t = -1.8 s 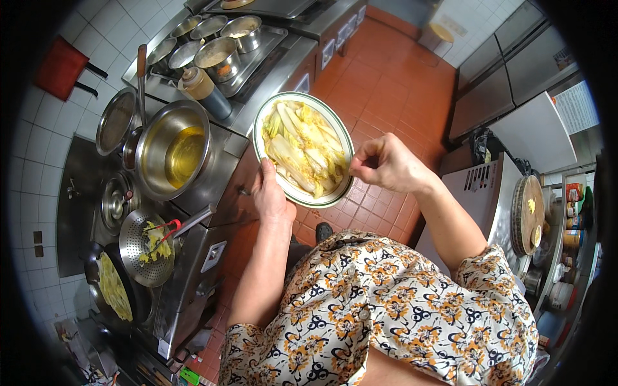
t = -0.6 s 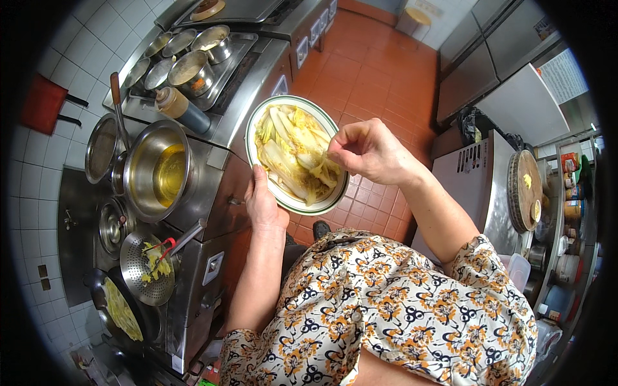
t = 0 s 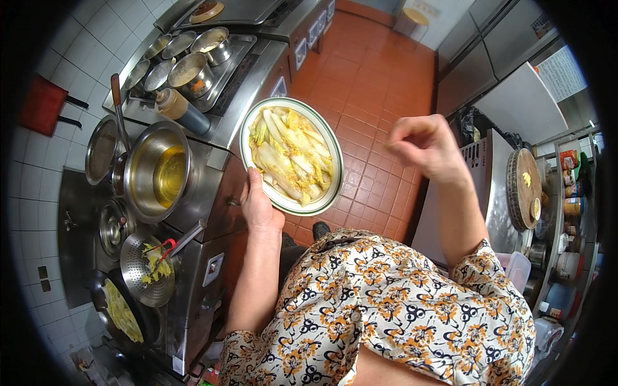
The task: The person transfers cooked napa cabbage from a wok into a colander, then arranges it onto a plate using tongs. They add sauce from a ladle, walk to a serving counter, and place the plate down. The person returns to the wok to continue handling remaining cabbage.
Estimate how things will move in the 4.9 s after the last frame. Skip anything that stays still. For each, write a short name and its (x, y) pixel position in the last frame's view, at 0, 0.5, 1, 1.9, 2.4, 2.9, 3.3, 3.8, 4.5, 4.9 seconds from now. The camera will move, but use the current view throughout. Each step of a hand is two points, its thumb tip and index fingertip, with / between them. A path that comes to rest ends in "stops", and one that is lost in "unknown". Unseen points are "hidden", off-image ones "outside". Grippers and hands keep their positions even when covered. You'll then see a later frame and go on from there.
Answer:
green-rimmed oval plate of cabbage: (291, 156) (245, 177) (225, 203) (184, 247) (166, 255) (163, 258) (162, 261) stops
left hand: (251, 167)/(259, 159) (206, 194)/(221, 183) (195, 227)/(204, 210) (173, 276)/(174, 263) (160, 284)/(161, 271) stops
right hand: (391, 146)/(391, 150) (522, 109)/(523, 108) (461, 151)/(458, 154) (243, 127)/(244, 126) (168, 150)/(167, 146) (169, 248)/(166, 246) (173, 264)/(174, 259) (163, 277)/(164, 274) (136, 289)/(138, 287) (143, 281)/(143, 277)

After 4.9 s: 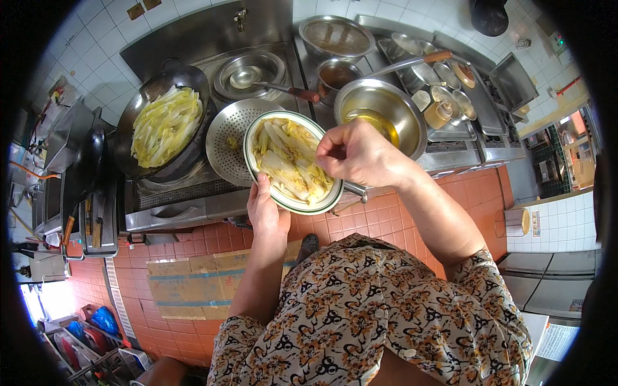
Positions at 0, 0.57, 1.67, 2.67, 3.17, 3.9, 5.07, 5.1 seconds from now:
green-rimmed oval plate of cabbage: (293, 162) (289, 162) (285, 163) hidden hidden (449, 164) (528, 166) (529, 166)
left hand: (260, 172)/(266, 166) (257, 173)/(263, 165) (251, 174)/(258, 166) (271, 173)/(263, 153) (312, 154)/(310, 139) (452, 166)/(448, 160) (529, 153)/(526, 155) (530, 153)/(527, 155)
right hand: (324, 167)/(323, 164) (315, 190)/(319, 187) (318, 181)/(320, 178) unknown

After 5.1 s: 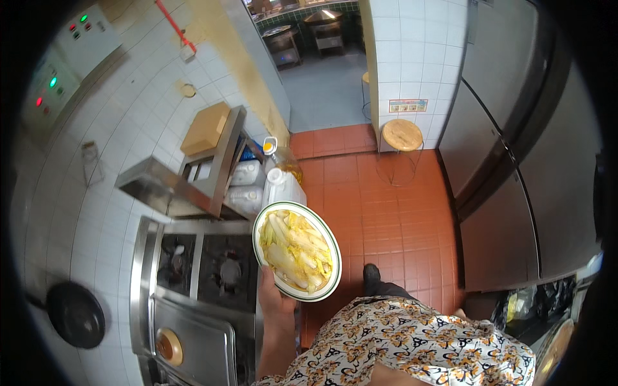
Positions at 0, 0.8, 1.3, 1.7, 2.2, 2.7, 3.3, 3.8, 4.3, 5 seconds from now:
green-rimmed oval plate of cabbage: (296, 251) (309, 94) (293, 62) (299, 41) (312, 27) (319, 16) (327, 8) stops
white paper order ticket: hidden hidden hidden (355, 71) (352, 41) (349, 23) (335, 1) stops
left hand: (265, 266)/(273, 254) (289, 99)/(295, 99) (278, 66)/(285, 66) (286, 43)/(292, 44) (301, 28)/(305, 29) (310, 17)/(314, 18) (320, 9)/(322, 11) (325, 8)/(326, 9) stops
right hand: (443, 314)/(447, 319) (415, 191)/(419, 193) (370, 112)/(372, 113) (362, 75)/(364, 76) (375, 86)/(378, 89) (355, 26)/(355, 27) (338, 4)/(337, 5) (338, 4)/(337, 4) (337, 1)/(336, 1) (338, 5)/(337, 6)

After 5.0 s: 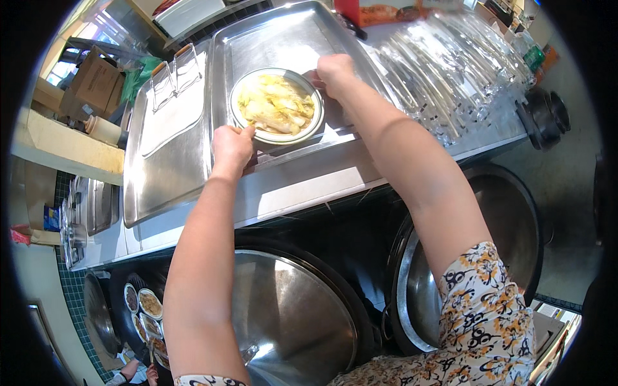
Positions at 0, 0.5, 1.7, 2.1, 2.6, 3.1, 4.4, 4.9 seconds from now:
white paper order ticket: (312, 79) (325, 75) hidden hidden hidden hidden hidden hidden
left hand: (248, 128)/(243, 135) (180, 359)/(195, 369) outside outside outside outside outside outside
right hand: (319, 64)/(315, 65) (372, 126)/(383, 147) (297, 379)/(297, 377) outside outside outside outside outside

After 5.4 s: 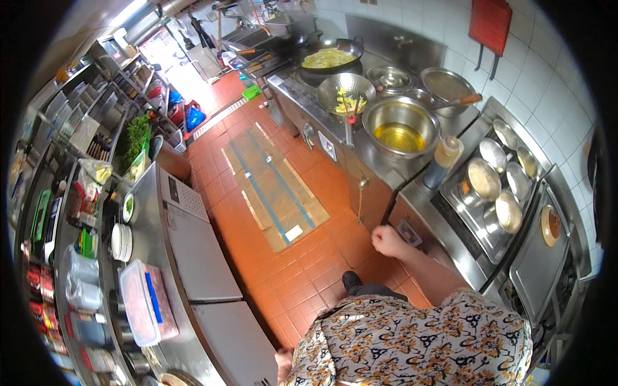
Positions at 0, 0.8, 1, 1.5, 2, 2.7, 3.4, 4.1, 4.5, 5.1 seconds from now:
small clear plastic container: hidden (94, 244) (94, 244) (94, 244) (93, 244) (110, 201) (234, 116) (312, 119) (318, 119) (313, 117)
clump of yellow cabbage scraps: (349, 102) (349, 102) (349, 102) (349, 102) (349, 102) (349, 102) (349, 102) (349, 102) (336, 103) (320, 119)
left hand: (290, 345)/(290, 349) (234, 247)/(236, 251) (227, 235)/(229, 239) (144, 229)/(145, 231) (94, 246)/(93, 254) (107, 206)/(106, 210) (230, 115)/(230, 114) (305, 119)/(306, 120) (315, 119)/(314, 121) (307, 116)/(307, 117)
right hand: (375, 237)/(378, 239) (311, 170)/(312, 174) (294, 183)/(298, 186) (274, 154)/(276, 154) (271, 149)/(270, 149) (250, 159)/(256, 160) (351, 121)/(364, 116) (358, 131)/(365, 134) (341, 129)/(346, 132) (337, 120)/(342, 124)

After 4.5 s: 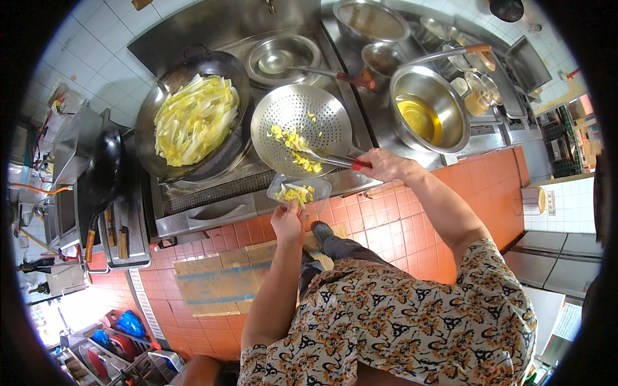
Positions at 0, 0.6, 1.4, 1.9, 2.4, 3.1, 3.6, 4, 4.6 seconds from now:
small clear plastic container: (298, 194) (287, 201) (280, 214) (279, 218) (274, 222) (273, 229) (273, 231) (273, 233) (277, 236)
red-handled metal tongs: (334, 159) (331, 153) (308, 156) (312, 153) (313, 175) (326, 151) (327, 192) (333, 190) (319, 207)
clump of yellow cabbage scraps: (300, 152) (294, 192) (285, 205) (285, 209) (280, 215) (279, 219) (280, 222) (279, 226) (281, 229)
left hand: (292, 199)/(292, 202) (277, 209)/(276, 210) (269, 221)/(268, 224) (267, 227)/(267, 229) (263, 231)/(263, 231) (261, 237)/(261, 238) (261, 239)/(261, 241) (263, 241)/(262, 244) (268, 245)/(267, 244)
right hand: (361, 170)/(359, 166) (352, 168)/(353, 165) (337, 166)/(331, 157) (339, 162)/(338, 158) (342, 177)/(334, 169) (351, 173)/(350, 165) (359, 193)/(356, 189) (361, 197)/(359, 192) (350, 211)/(348, 202)

